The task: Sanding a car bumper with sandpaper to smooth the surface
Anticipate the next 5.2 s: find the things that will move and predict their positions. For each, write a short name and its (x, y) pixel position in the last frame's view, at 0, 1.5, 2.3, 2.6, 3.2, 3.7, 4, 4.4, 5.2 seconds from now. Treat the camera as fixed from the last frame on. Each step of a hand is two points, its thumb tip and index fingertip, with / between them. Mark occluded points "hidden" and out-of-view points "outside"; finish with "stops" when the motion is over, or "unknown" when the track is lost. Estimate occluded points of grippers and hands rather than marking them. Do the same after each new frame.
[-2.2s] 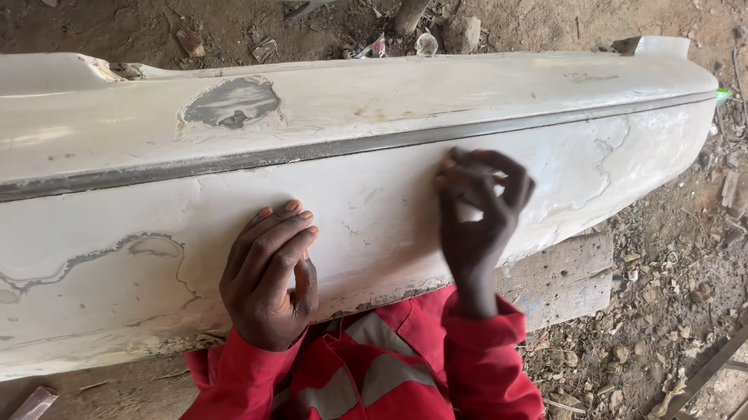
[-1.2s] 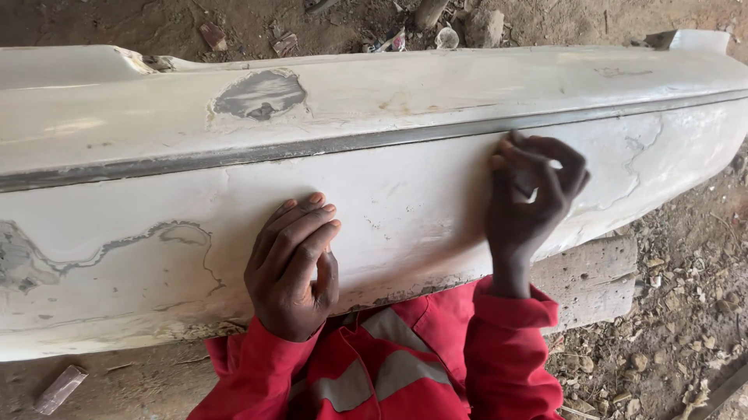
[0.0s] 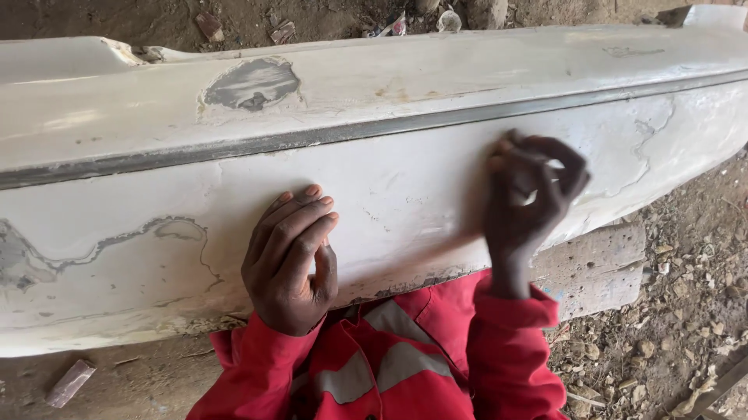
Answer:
folded brown sandpaper: (517, 152) (533, 157) (442, 189) (511, 160) (490, 174) (443, 196) (542, 145) (446, 189) (561, 147)
right hand: (494, 148)/(495, 157) (513, 155)/(510, 165) (429, 201)/(435, 211) (494, 160)/(491, 168) (476, 174)/(477, 178) (416, 205)/(423, 204) (514, 147)/(519, 155) (444, 189)/(445, 195) (542, 138)/(548, 142)

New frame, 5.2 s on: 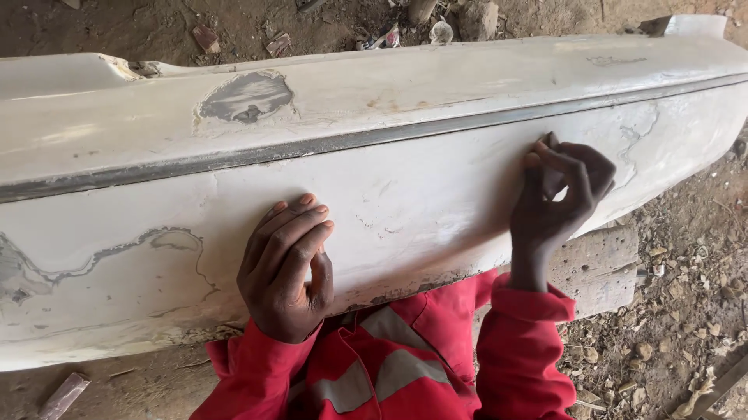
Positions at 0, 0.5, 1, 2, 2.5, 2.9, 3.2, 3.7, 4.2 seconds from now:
folded brown sandpaper: (549, 154) (492, 170) (427, 202) (529, 152) (538, 156) (431, 209) (535, 151) (507, 168) (427, 210)
right hand: (531, 146)/(537, 150) (483, 165)/(482, 175) (402, 214)/(409, 211) (510, 146)/(511, 154) (514, 147)/(520, 151) (411, 214)/(417, 217) (511, 142)/(516, 146) (489, 168)/(491, 174) (403, 223)/(412, 219)

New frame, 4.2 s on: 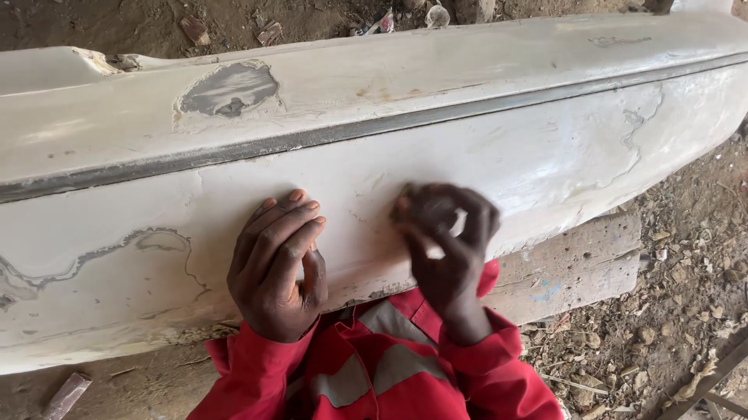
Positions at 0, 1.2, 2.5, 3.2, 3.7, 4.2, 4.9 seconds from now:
folded brown sandpaper: (422, 203) (426, 178) (490, 181) (431, 178) (445, 168) (456, 195) (461, 241)
left hand: (305, 231)/(328, 219) (304, 232)/(326, 218) (300, 238)/(325, 220) (301, 238)/(326, 221) (298, 237)/(325, 220) (299, 237)/(325, 219) (307, 284)/(326, 267)
right hand: (398, 217)/(407, 213) (405, 191)/(408, 194) (465, 169)/(481, 171) (435, 181)/(414, 179) (442, 170)/(432, 162) (455, 197)/(444, 198) (459, 245)/(451, 235)

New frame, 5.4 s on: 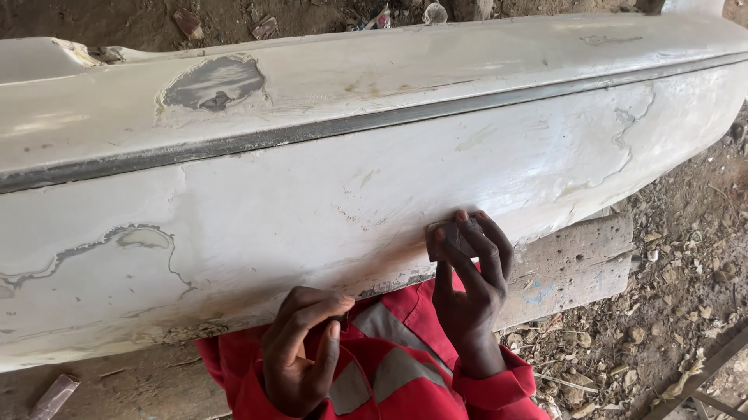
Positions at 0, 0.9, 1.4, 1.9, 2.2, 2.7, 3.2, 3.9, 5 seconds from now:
white car bumper: (344, 175) (349, 159) (353, 119) (343, 82) (337, 71) (343, 80) (344, 82) (336, 52) (333, 63)
folded brown sandpaper: (449, 239) (453, 235) (453, 221) (450, 189) (438, 191) (382, 214) (372, 203) (428, 203) (360, 205)
left hand: (333, 319)/(347, 306) (365, 320)/(386, 332) (353, 273)/(353, 258) (341, 226)/(338, 225) (340, 216)/(336, 212) (329, 220)/(324, 211) (345, 228)/(336, 213) (291, 215)/(266, 196) (274, 217)/(258, 196)
right hand: (447, 241)/(436, 236) (452, 233)/(439, 232) (443, 219)/(438, 217) (453, 202)/(440, 189) (421, 194)/(423, 183) (354, 233)/(366, 214) (350, 218)/(354, 202) (404, 209)/(414, 196) (358, 226)/(343, 210)

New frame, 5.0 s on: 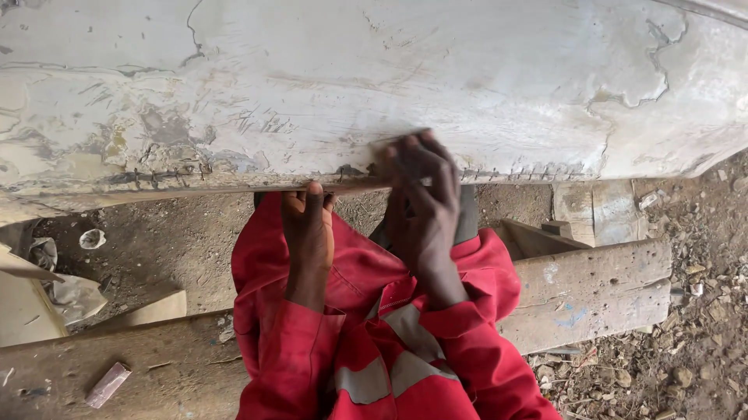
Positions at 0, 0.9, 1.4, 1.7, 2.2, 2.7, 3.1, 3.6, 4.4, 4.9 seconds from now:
folded brown sandpaper: (403, 155) (483, 137) (494, 146) (504, 119) (422, 137) (424, 139) (426, 135) (387, 126) (427, 125) (396, 124)
left hand: (313, 186)/(299, 170) (314, 187)/(297, 172) (318, 189)/(302, 175) (317, 192)/(301, 175) (315, 192)/(299, 174) (320, 199)/(302, 181) (318, 199)/(300, 182) (313, 201)/(299, 185) (327, 188)/(314, 174) (325, 200)/(304, 183)
right hand: (399, 178)/(387, 157) (465, 158)/(472, 126) (492, 141)/(515, 134) (492, 131)/(493, 131) (410, 153)/(410, 147) (412, 160)/(428, 140) (414, 149)/(434, 125) (379, 145)/(386, 124) (415, 124)/(427, 121) (388, 136)/(401, 116)

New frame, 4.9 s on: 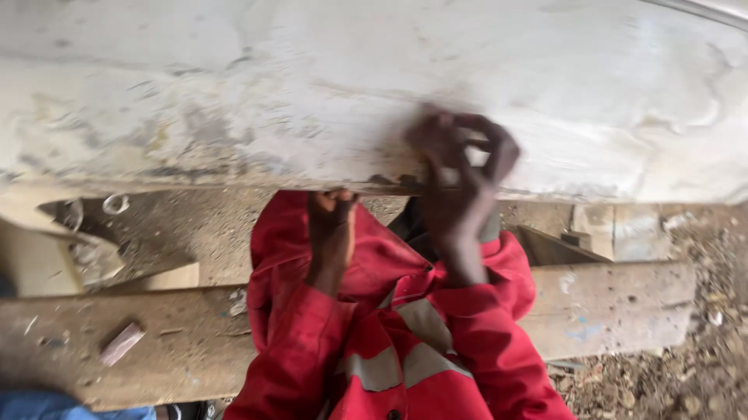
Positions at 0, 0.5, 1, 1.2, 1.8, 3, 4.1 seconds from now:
white car bumper: (425, 49) (410, 60) (412, 69) (406, 66) (421, 65) (432, 66) (449, 78)
folded brown sandpaper: (434, 135) (537, 136) (563, 134) (515, 135) (509, 126) (478, 115) (352, 117)
left hand: (348, 199)/(329, 181) (343, 206)/(325, 187) (344, 214)/(327, 195) (339, 210)/(324, 193) (347, 206)/(322, 183) (359, 202)/(343, 174) (366, 206)/(345, 188)
right hand: (424, 146)/(441, 128) (522, 143)/(532, 141) (556, 147)/(564, 127) (501, 151)/(513, 137) (492, 136)/(501, 111) (481, 134)/(476, 104) (358, 137)/(356, 103)

